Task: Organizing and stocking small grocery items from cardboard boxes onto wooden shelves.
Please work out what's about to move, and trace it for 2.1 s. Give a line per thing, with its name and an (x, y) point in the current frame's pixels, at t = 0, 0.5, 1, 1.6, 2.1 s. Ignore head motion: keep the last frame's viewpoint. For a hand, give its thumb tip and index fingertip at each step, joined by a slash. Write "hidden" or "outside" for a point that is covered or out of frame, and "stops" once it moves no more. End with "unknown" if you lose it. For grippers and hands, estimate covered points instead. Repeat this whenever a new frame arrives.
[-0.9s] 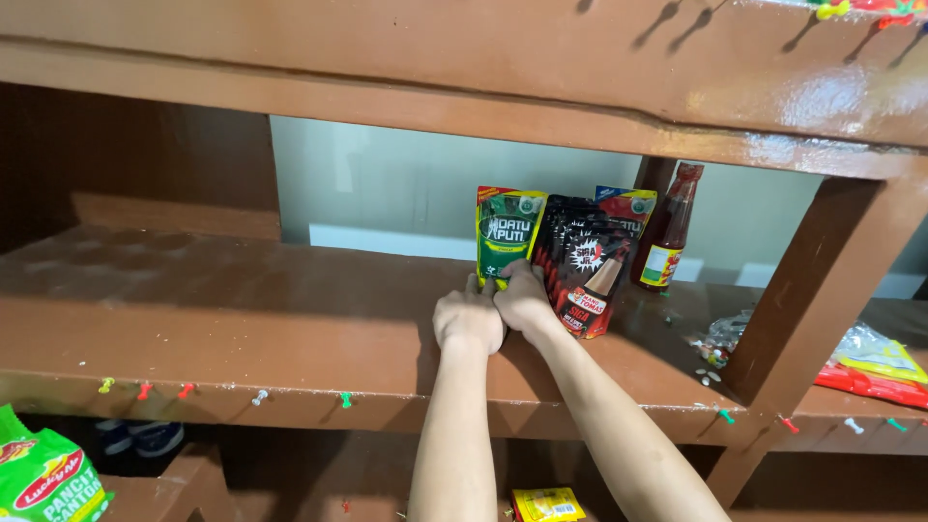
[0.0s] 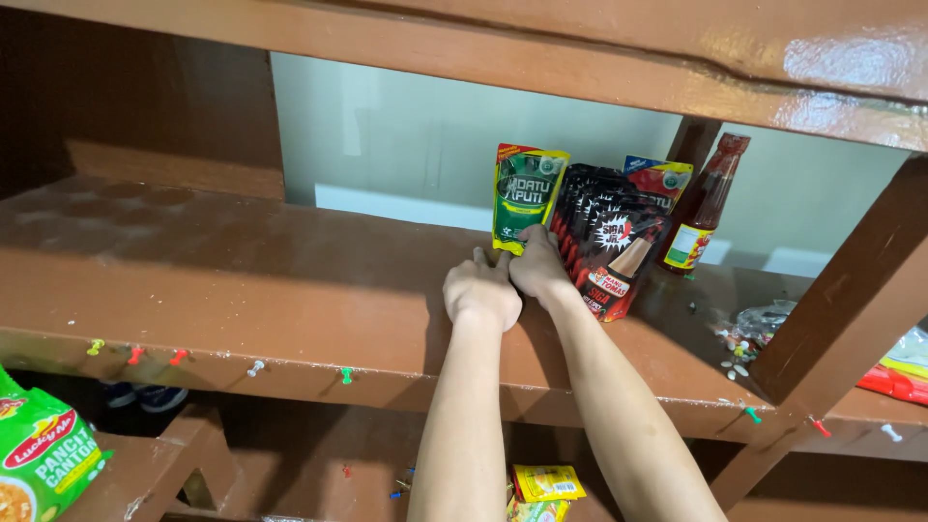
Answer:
left hand: (500, 287)/(502, 247) (500, 289)/(504, 245) (501, 295)/(507, 242) (517, 518)/(527, 455) outside
right hand: (512, 256)/(523, 233) (515, 258)/(522, 233) (506, 269)/(511, 260) outside/(529, 517) outside

